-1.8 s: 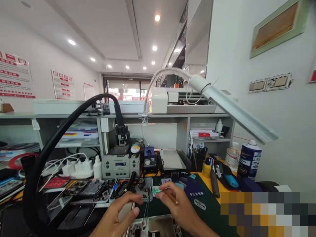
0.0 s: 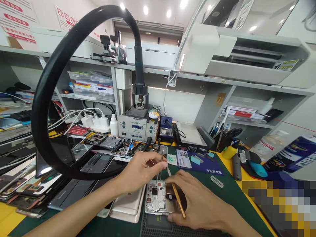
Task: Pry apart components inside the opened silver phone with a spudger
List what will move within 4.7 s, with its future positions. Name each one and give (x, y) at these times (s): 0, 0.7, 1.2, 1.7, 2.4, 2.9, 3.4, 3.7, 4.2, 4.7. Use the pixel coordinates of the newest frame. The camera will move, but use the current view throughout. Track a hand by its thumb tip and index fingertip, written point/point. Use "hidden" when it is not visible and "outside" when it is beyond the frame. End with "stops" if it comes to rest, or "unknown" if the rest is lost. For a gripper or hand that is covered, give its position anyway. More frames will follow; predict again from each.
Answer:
metal tweezers: (159, 173) (157, 175) (154, 176) (155, 178) (155, 174) (154, 175) (154, 176) (154, 172) (152, 167) (151, 170)
left hand: (168, 163)/(164, 171) (166, 164)/(162, 172) (165, 168)/(160, 176) (165, 168)/(160, 174) (163, 167)/(155, 172) (162, 165)/(155, 171) (162, 168)/(155, 173) (164, 165)/(157, 171) (159, 163)/(157, 173) (159, 162)/(158, 174)
right hand: (174, 222)/(166, 188) (170, 221)/(165, 186) stops

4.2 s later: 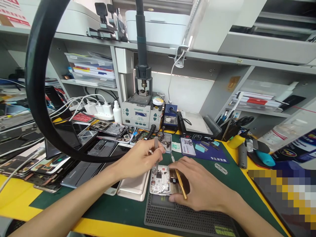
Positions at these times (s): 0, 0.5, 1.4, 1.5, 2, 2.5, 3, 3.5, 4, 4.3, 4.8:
metal tweezers: (157, 153) (156, 155) (156, 155) (157, 155) (157, 154) (157, 154) (157, 155) (154, 158) (155, 161) (155, 163) (154, 166)
left hand: (164, 149)/(162, 158) (164, 148)/(163, 159) (166, 149)/(163, 158) (166, 148)/(163, 158) (166, 147)/(164, 157) (166, 148)/(164, 157) (166, 151)/(163, 160) (152, 131)/(162, 146) (156, 138)/(163, 158) (156, 138)/(163, 158) (157, 141)/(165, 162)

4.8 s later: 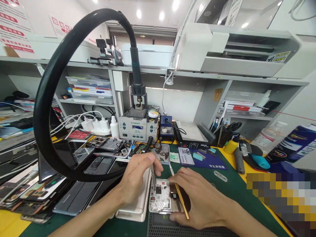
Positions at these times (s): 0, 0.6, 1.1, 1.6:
gold-handled pry knife: (180, 197) (180, 200) (194, 192) (199, 184)
metal tweezers: (153, 178) (151, 180) (148, 178) (145, 175)
left hand: (154, 153)/(163, 173) (154, 155)/(162, 177) (150, 153)/(161, 175) (143, 144)/(155, 159)
right hand: (176, 222)/(169, 187) (179, 223)/(167, 189) (177, 182)/(174, 182) (178, 173)/(176, 174)

